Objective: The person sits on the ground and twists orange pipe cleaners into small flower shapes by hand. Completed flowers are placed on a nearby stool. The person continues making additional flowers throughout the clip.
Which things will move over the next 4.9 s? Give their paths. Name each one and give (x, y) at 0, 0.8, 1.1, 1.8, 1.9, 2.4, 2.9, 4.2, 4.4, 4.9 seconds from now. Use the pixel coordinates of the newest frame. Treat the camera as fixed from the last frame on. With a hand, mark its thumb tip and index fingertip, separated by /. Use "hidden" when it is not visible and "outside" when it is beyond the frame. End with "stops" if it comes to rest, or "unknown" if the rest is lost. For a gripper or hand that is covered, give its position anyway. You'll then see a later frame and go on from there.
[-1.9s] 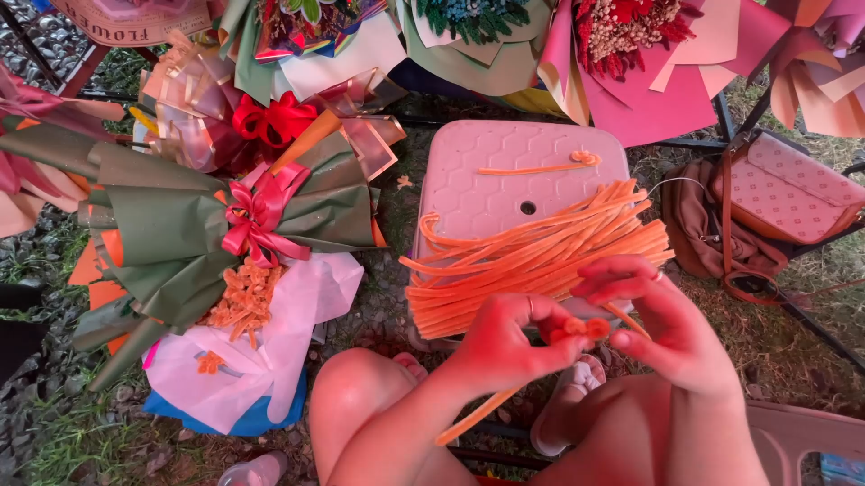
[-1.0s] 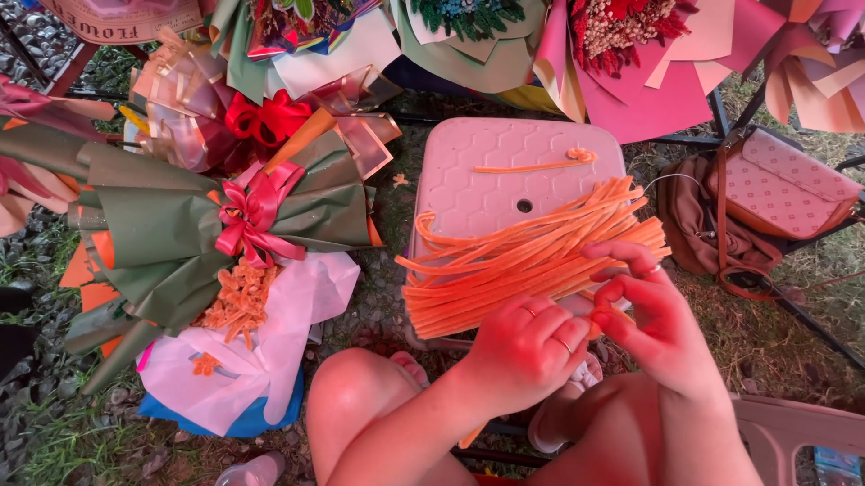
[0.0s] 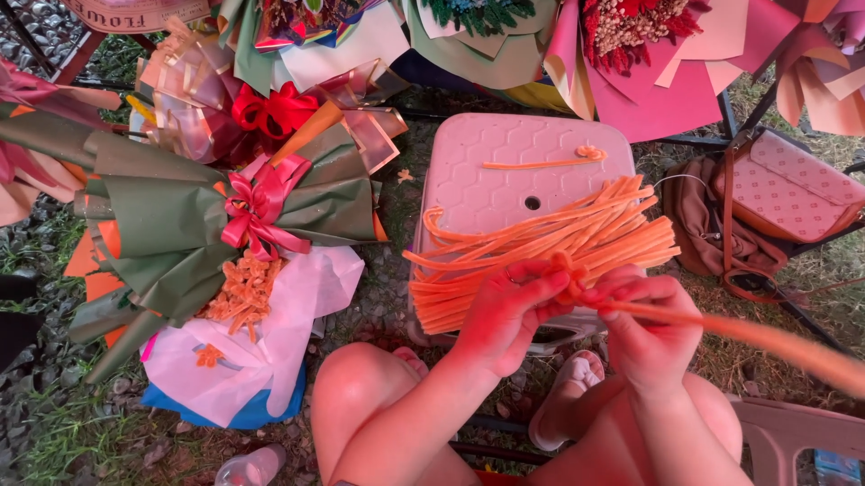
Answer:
orange pipe cleaner flower: (568, 281) (572, 273) (568, 280) (561, 271) (565, 275) (569, 271) (568, 275) (595, 293) (598, 300) (583, 301)
left hand: (569, 274)/(565, 267) (572, 283)/(577, 275) (580, 293)/(574, 281) (584, 273)/(576, 280) (581, 280)/(577, 284) (582, 259)/(566, 269) (583, 278)/(572, 284) (608, 304)/(597, 300) (605, 327)/(597, 303) (587, 316)/(595, 308)
right hand: (598, 306)/(614, 302) (591, 293)/(589, 294) (586, 293)/(580, 295) (585, 289)/(581, 284) (585, 280)/(588, 277) (595, 276)/(602, 261) (584, 276)/(589, 275) (610, 269)/(603, 276) (610, 277)/(601, 282) (607, 283)/(584, 273)

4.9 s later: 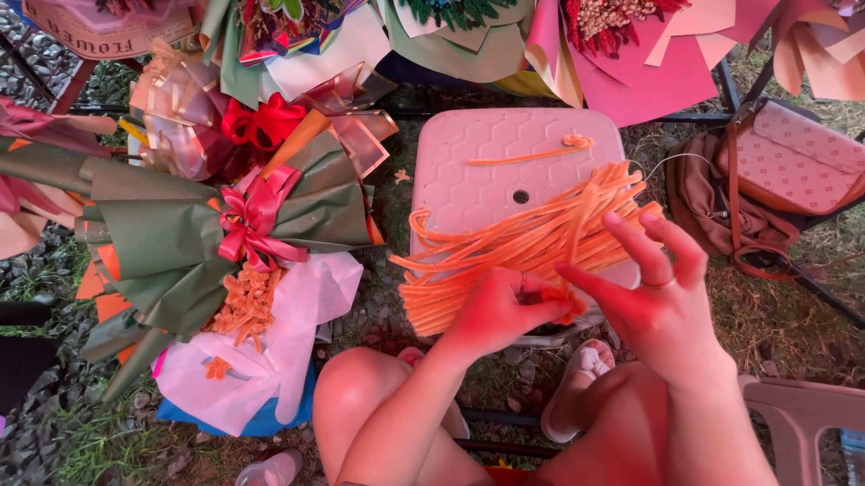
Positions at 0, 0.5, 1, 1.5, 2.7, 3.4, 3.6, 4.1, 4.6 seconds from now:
orange pipe cleaner flower: (568, 294) (575, 286) (561, 257) (549, 250) (551, 256) (568, 286) (559, 272) (556, 272) (564, 290)
left hand: (574, 308)/(582, 300) (580, 290)/(585, 282) (564, 265)/(564, 255) (550, 260)/(551, 253) (554, 266)/(552, 255) (577, 292)/(573, 299) (567, 281)/(571, 275) (551, 279)/(550, 266) (570, 293)/(568, 306)
right hand: (589, 275)/(565, 266) (581, 269)/(595, 262) (571, 252)/(581, 247) (561, 257)/(562, 252) (568, 265)/(566, 242) (579, 275)/(574, 275) (575, 263)/(574, 257) (559, 259)/(575, 262) (565, 288)/(573, 286)

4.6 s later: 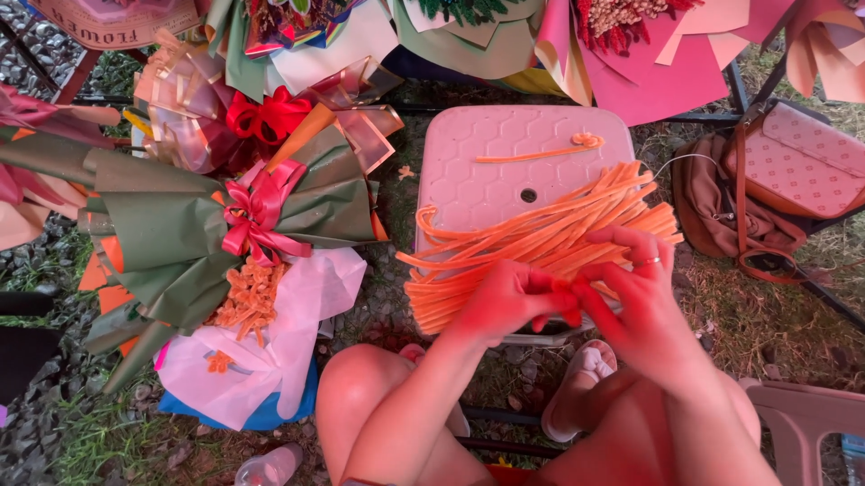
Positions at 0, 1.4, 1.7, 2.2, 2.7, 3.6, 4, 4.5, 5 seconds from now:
orange pipe cleaner flower: (573, 292) (573, 323) (584, 314) (580, 302) (561, 261) (565, 284) (567, 305) (581, 335) (555, 312)
left hand: (580, 295)/(577, 308) (570, 328)/(577, 333) (591, 315)/(598, 319) (592, 310)/(591, 315) (576, 262)/(568, 257) (566, 292)/(567, 279) (563, 309)/(562, 292) (580, 343)/(587, 330) (546, 311)/(556, 307)
right hand: (575, 290)/(583, 288) (585, 311)/(582, 316) (597, 297)/(594, 298) (593, 287)/(586, 298) (571, 274)/(574, 254) (599, 301)/(580, 259) (598, 303)/(590, 295) (612, 330)/(606, 327) (605, 302)/(606, 295)

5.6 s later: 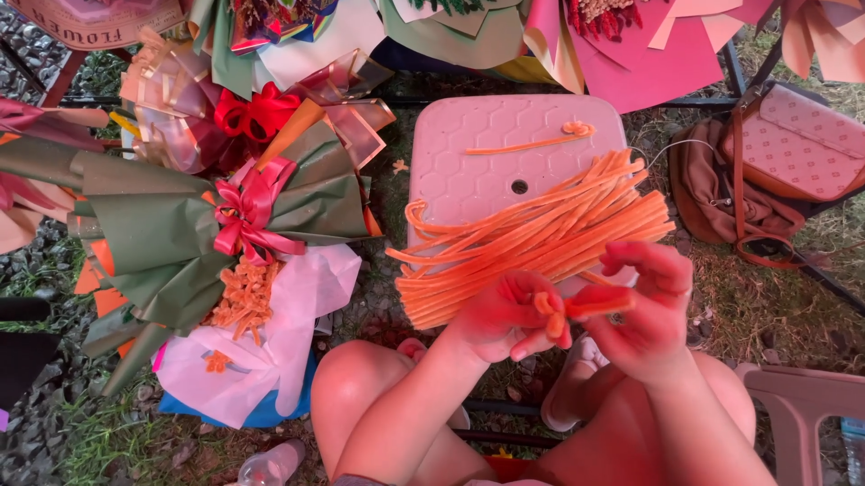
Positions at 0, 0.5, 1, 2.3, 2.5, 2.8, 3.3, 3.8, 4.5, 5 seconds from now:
orange pipe cleaner flower: (554, 312) (541, 290) (565, 304) (545, 270) (538, 282) (542, 253) (462, 162) (470, 158) (495, 177) (495, 177)
left hand: (550, 308)/(555, 304) (540, 295)/(547, 281) (558, 304)/(568, 318) (547, 285)/(542, 263) (545, 298)/(538, 279) (535, 262)/(530, 244) (444, 145)/(456, 157) (463, 160)/(461, 153) (530, 234)/(529, 211) (501, 222)/(503, 207)
right hand: (573, 311)/(584, 294) (572, 296)/(579, 275) (573, 294)/(583, 300) (555, 284)/(564, 279) (552, 290)/(557, 283) (563, 266)/(567, 244) (647, 225)/(640, 227) (654, 226)/(651, 226) (641, 226)/(640, 224) (622, 221)/(622, 218)

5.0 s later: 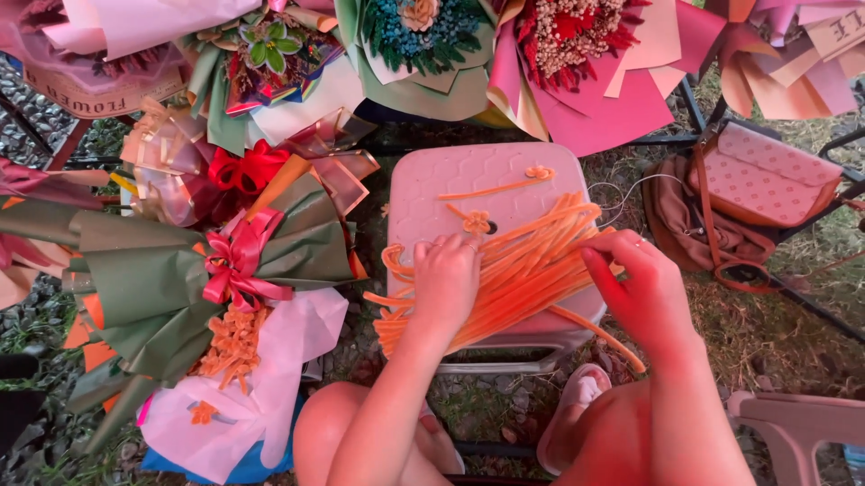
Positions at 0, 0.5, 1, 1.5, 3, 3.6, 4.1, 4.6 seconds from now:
orange pipe cleaner: hidden (481, 226) (478, 268) (464, 252) (490, 282) (504, 279) (508, 287) (505, 299)
left hand: (481, 260)/(482, 246) (420, 245)/(432, 232) (471, 269)/(465, 276) (442, 257)/(450, 238) (487, 301)/(483, 299) (485, 288)/(493, 287) (508, 293)/(511, 290) (504, 315)/(511, 304)
right hand: (584, 255)/(584, 252) (539, 226)/(540, 205) (500, 276)/(497, 279) (486, 264)/(480, 273) (500, 279)/(498, 274) (520, 280)/(521, 290) (516, 279)/(522, 291) (511, 304)/(507, 296)

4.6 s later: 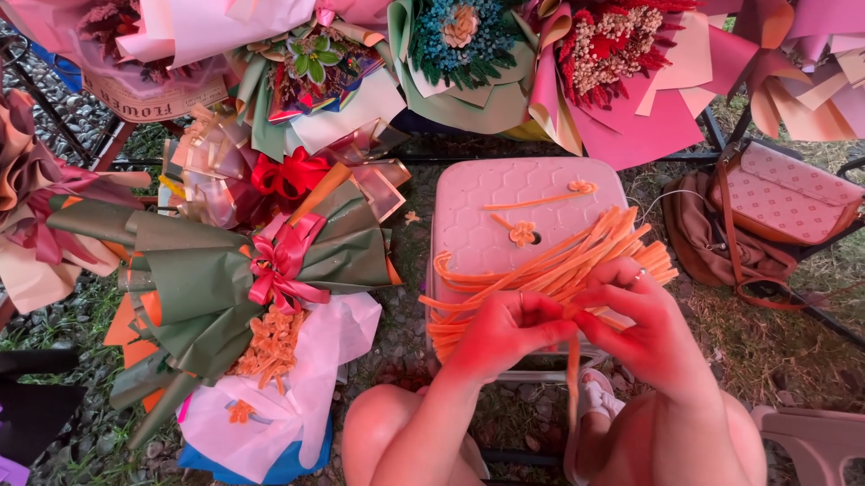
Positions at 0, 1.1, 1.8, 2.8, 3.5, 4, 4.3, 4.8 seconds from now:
orange pipe cleaner: (572, 313) (564, 277) (545, 292) (553, 321) (572, 329) (563, 341) (566, 333) (550, 292)
left hand: (571, 329)/(575, 318) (552, 290)/(560, 279) (545, 305)/(553, 294) (552, 337)/(557, 333) (574, 329)/(556, 335) (565, 354)/(574, 348) (576, 347)/(562, 353) (554, 303)/(550, 303)
right hand: (578, 318)/(575, 310) (586, 278)/(574, 275) (560, 299)/(554, 275) (591, 320)/(576, 316) (580, 325)/(578, 333) (594, 347)/(581, 348) (584, 335)/(587, 333) (578, 316)/(563, 275)

